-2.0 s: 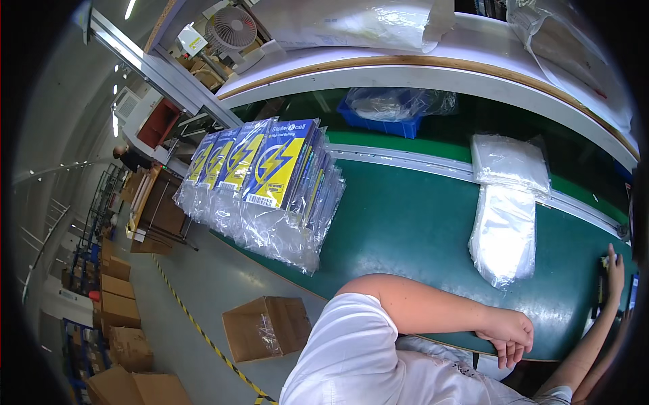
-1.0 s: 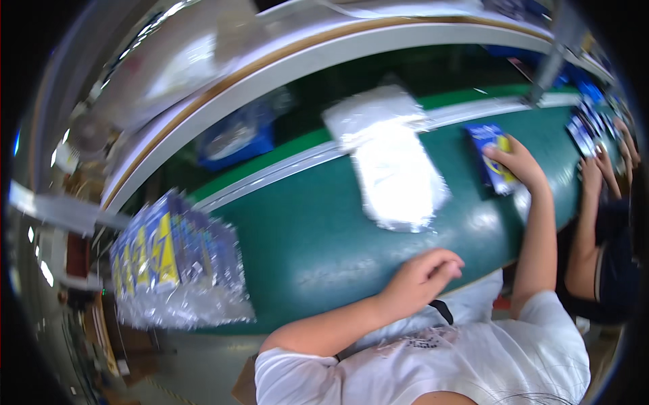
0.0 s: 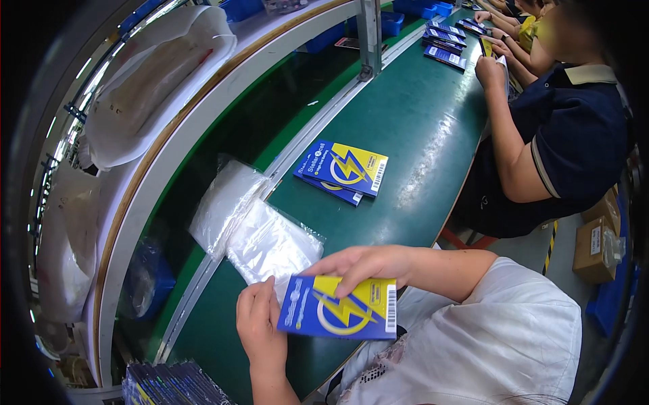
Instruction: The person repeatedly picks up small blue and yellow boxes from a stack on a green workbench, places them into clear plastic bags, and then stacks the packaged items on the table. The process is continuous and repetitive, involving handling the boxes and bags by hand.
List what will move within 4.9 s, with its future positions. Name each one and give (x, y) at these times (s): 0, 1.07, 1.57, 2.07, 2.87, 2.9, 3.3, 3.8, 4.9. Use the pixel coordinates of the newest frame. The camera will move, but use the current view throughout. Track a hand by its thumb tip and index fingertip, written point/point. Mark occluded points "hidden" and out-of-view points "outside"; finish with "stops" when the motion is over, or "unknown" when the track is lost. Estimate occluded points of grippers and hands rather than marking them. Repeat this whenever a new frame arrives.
blue and yellow battery box: (338, 306) (306, 280) (259, 307) (318, 283) hidden hidden outside outside outside
clear plastic bag: (272, 246) (275, 252) (244, 296) (325, 279) hidden hidden outside outside outside
left hand: (273, 296)/(271, 280) (272, 304)/(251, 285) (264, 314)/(261, 295) (300, 310)/(314, 276) unknown
right hand: (335, 294)/(302, 285) (299, 276)/(301, 267) (307, 322)/(266, 276) (336, 370)/(312, 381) (314, 339)/(305, 337) (311, 339)/(304, 336) (310, 328)/(303, 327) (310, 317)/(304, 318) (303, 256)/(300, 254)

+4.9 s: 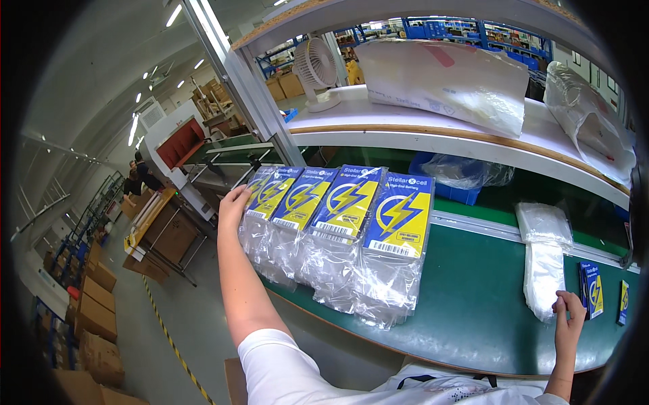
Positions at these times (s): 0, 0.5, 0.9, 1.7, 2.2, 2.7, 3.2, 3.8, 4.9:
blue and yellow battery box: (594, 292) (594, 292) (594, 292) (594, 292) (585, 278) (583, 286) (562, 335) (534, 336) (560, 338)
clear plastic bag: (545, 280) (545, 280) (545, 280) (545, 280) (545, 280) (545, 280) (546, 280) (544, 277) (556, 343)
left hand: (249, 189)/(245, 187) (251, 187)/(249, 185) (225, 179)/(234, 183) (268, 216)/(255, 200) (373, 371)/(365, 317) (521, 313)/(536, 305) (531, 295)/(542, 287) (524, 293)/(530, 285) (545, 320)/(551, 333)
right hand: (561, 299)/(559, 297) (554, 298)/(552, 296) (546, 299)/(543, 295) (551, 309)/(548, 306) (575, 291)/(597, 265) (574, 301)/(592, 279) (578, 318)/(563, 310) (546, 323)/(540, 305) (563, 342)/(561, 339)

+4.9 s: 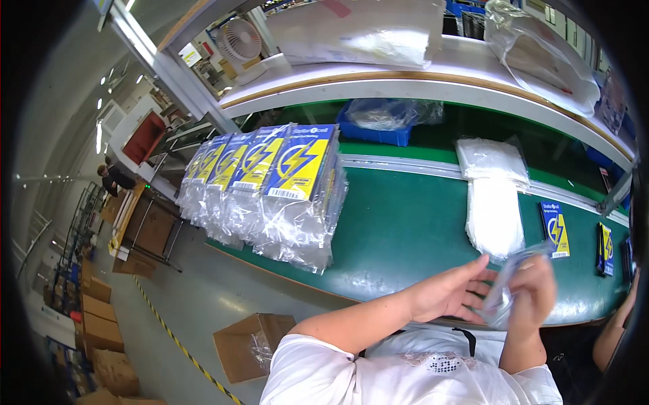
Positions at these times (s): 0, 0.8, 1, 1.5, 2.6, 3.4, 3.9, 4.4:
blue and yellow battery box: (512, 283) (164, 159) (188, 158) (197, 158) hidden hidden hidden hidden
blue and yellow battery box: (555, 229) (555, 229) (555, 229) (555, 229) (537, 237) (489, 274) (493, 267) (479, 251)
clear plastic bag: (509, 289) (164, 164) (186, 165) (195, 167) hidden hidden hidden hidden
clear plastic bag: (495, 216) (495, 216) (495, 216) (495, 216) (495, 216) (499, 214) (501, 219) (480, 201)
left hand: (485, 261)/(502, 277) (163, 168)/(152, 167) (189, 168)/(174, 159) (179, 159)/(187, 154) (460, 253)/(477, 246) (477, 230)/(482, 225) (475, 246)/(484, 244) (474, 237)/(478, 223)
right hand: (514, 288)/(510, 285) (443, 288)/(441, 269) (449, 285)/(448, 267) (450, 279)/(449, 266) (530, 252)/(551, 235) (504, 267)/(489, 239) (501, 263)/(504, 255) (483, 285)/(492, 260)

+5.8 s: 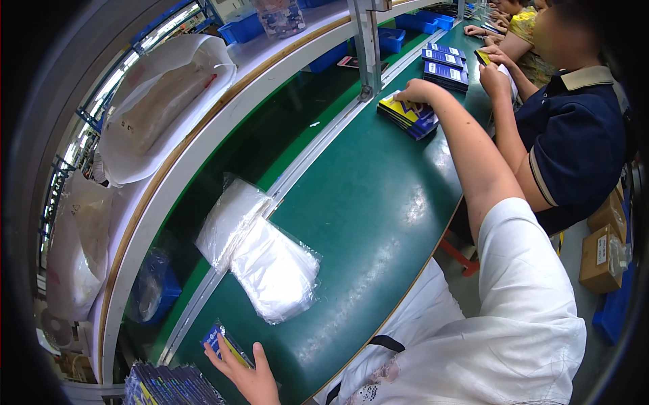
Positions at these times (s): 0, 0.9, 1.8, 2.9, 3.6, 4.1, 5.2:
blue and yellow battery box: (406, 108) (365, 166) (337, 289) (302, 318) (300, 328) (294, 315) (224, 360)
clear plastic bag: (229, 351) (237, 370) stops
clear plastic bag: (274, 270) (274, 270) (272, 272) (264, 267) (271, 292) (302, 314) (233, 368)
left hand: (254, 348)/(217, 336) (286, 321)/(266, 299) (279, 308)/(273, 289) (266, 290)/(261, 282) (289, 315)/(281, 304) (324, 368)/(338, 336) (246, 359)/(214, 354)
right hand: (390, 101)/(404, 97) (363, 178)/(358, 134) (346, 244)/(322, 250) (300, 292)/(284, 274) (316, 309)/(325, 306) (345, 331)/(321, 329) (337, 362)/(323, 359)

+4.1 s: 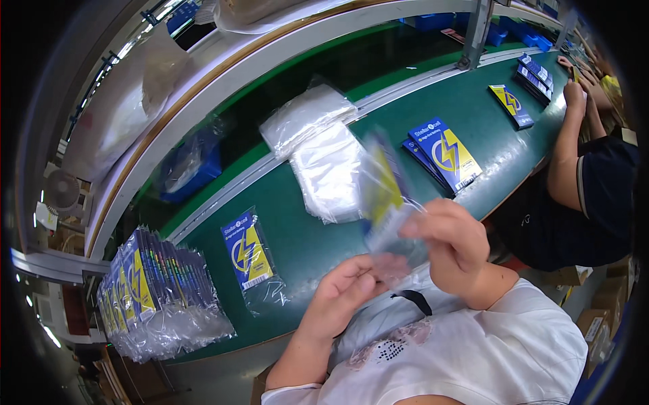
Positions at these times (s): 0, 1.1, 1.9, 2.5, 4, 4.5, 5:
blue and yellow battery box: (383, 192) (240, 254) (241, 264) stops
blue and yellow battery box: (445, 154) (445, 154) (445, 154) (445, 154) (381, 220) (355, 223) (419, 221)
clear plastic bag: (383, 200) (246, 265) (246, 276) stops
clear plastic bag: (330, 174) (330, 174) (330, 174) (330, 174) (333, 164) (306, 180) (418, 232)
left hand: (368, 278)/(386, 254) (264, 260)/(231, 245) (147, 261)/(143, 249) (306, 242)/(298, 222) (322, 202)/(323, 184) (342, 215)/(339, 200) (373, 247)/(406, 239)
right hand: (411, 239)/(405, 217) (373, 284)/(362, 275) (399, 237)/(389, 232) (451, 137)/(459, 114) (380, 204)/(366, 186) (362, 231)/(367, 222) (424, 236)/(412, 220)

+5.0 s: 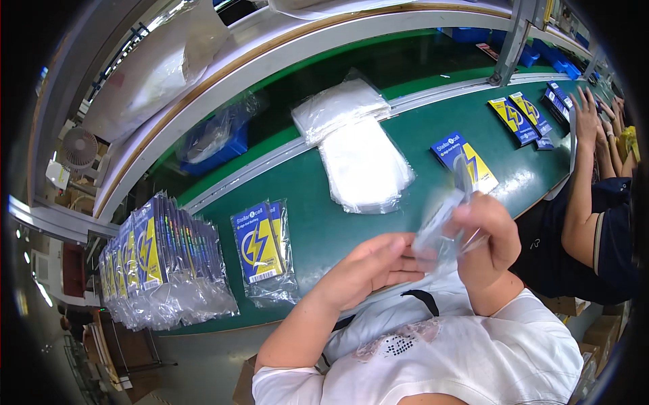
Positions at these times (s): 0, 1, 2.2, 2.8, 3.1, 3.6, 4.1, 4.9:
blue and yellow battery box: (446, 218) (255, 227) (261, 243) stops
blue and yellow battery box: (464, 164) (464, 164) (405, 239) (408, 237) (404, 246) (396, 222) (374, 220) (390, 221)
clear plastic bag: (444, 228) (260, 241) (262, 254) stops
clear plastic bag: (365, 166) (365, 166) (375, 158) (365, 162) (368, 163) (365, 160) (359, 171) (398, 225)
left hand: (397, 239)/(426, 237) (281, 236)/(231, 216) (346, 200)/(359, 184) (344, 203)/(353, 190) (353, 190)/(355, 179) (343, 197)/(348, 191) (353, 202)/(347, 185) (356, 225)/(392, 226)
right hand: (447, 234)/(441, 215) (390, 276)/(386, 270) (419, 217)/(397, 205) (418, 218)/(395, 203) (410, 224)/(386, 203) (402, 205)/(387, 192) (391, 211)/(391, 224) (380, 307)/(361, 291)

